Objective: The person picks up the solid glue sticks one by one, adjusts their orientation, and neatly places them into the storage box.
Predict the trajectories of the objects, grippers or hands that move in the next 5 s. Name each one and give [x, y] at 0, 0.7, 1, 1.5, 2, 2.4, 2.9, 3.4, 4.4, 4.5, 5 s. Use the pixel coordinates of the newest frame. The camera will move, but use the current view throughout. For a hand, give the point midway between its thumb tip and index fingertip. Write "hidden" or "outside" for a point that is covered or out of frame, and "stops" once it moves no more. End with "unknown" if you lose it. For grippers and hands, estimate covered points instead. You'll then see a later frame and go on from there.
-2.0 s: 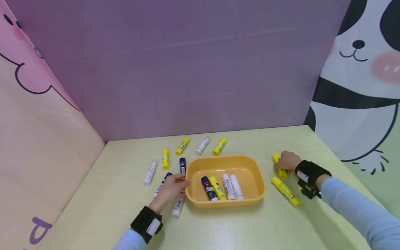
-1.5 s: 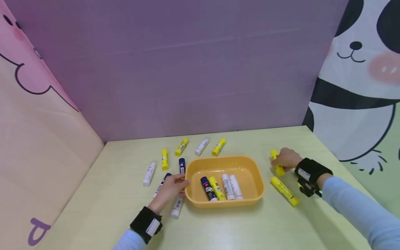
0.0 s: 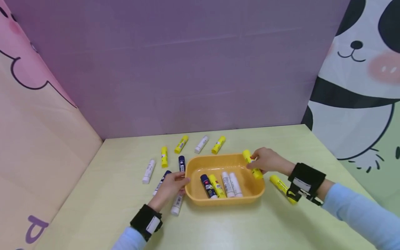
yellow glue stick: [252, 165] [248, 175] [247, 177] [245, 179] [244, 180] [243, 181] [244, 181] [247, 182] stops
right hand: [250, 165] [245, 176] [244, 178] [242, 181] [241, 180] [240, 179] [241, 178] [242, 172] [260, 165] [263, 164] [279, 167]

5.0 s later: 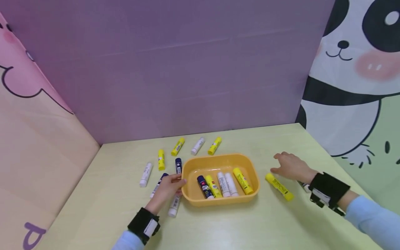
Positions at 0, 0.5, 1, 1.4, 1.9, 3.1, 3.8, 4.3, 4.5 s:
dark blue glue stick: [302, 180] [302, 180] [301, 178] [301, 178] [301, 178] [256, 163] [240, 171] [240, 177] [241, 179]
right hand: [274, 165] [290, 168] [297, 176] [299, 177] [298, 175] [252, 159] [235, 166] [236, 175] [236, 176]

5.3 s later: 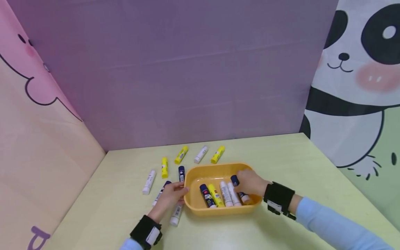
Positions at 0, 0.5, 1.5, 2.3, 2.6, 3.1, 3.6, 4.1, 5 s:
yellow glue stick: [284, 197] [284, 197] [284, 197] [284, 197] [284, 197] [283, 197] [283, 198] [283, 197] [265, 179]
right hand: [236, 186] [236, 188] [239, 179] [263, 181] [274, 186] [281, 193] [280, 196] [280, 196] [262, 178]

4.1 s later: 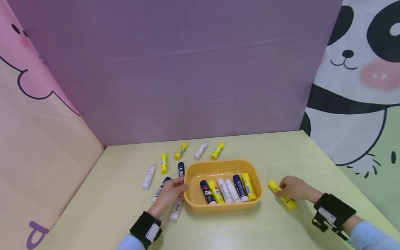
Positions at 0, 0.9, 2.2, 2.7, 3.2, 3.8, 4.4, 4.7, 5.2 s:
yellow glue stick: [283, 194] [265, 177] [237, 189] [238, 189] [233, 191] stops
left hand: [188, 182] [188, 182] [188, 182] [188, 182] [188, 182] [189, 182] [188, 183] [182, 180] [172, 178]
right hand: [279, 193] [262, 175] [232, 182] [233, 183] [230, 184] [230, 183] [241, 170] [249, 167] [253, 172]

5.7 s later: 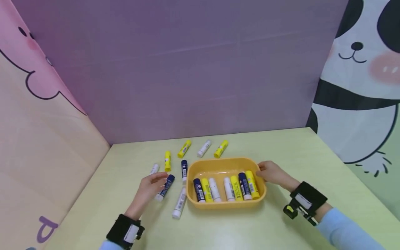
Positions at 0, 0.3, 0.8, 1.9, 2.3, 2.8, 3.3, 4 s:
white glue stick: [153, 173] [153, 173] hidden [152, 175] [153, 174] [153, 173] [151, 172] [159, 167]
left hand: [167, 176] [166, 172] [160, 168] [155, 173] [156, 175] [154, 176] [152, 174] [163, 169]

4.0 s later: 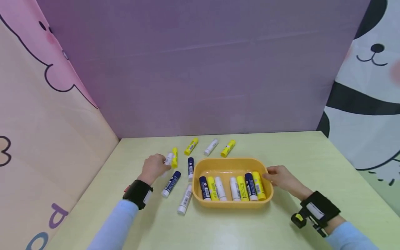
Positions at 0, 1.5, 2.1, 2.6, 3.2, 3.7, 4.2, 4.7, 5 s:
white glue stick: [166, 163] [218, 181] [223, 185] [226, 186] stops
left hand: [170, 166] [221, 179] [229, 179] [224, 178] [214, 166] [178, 151] [171, 157] [175, 159] [175, 158]

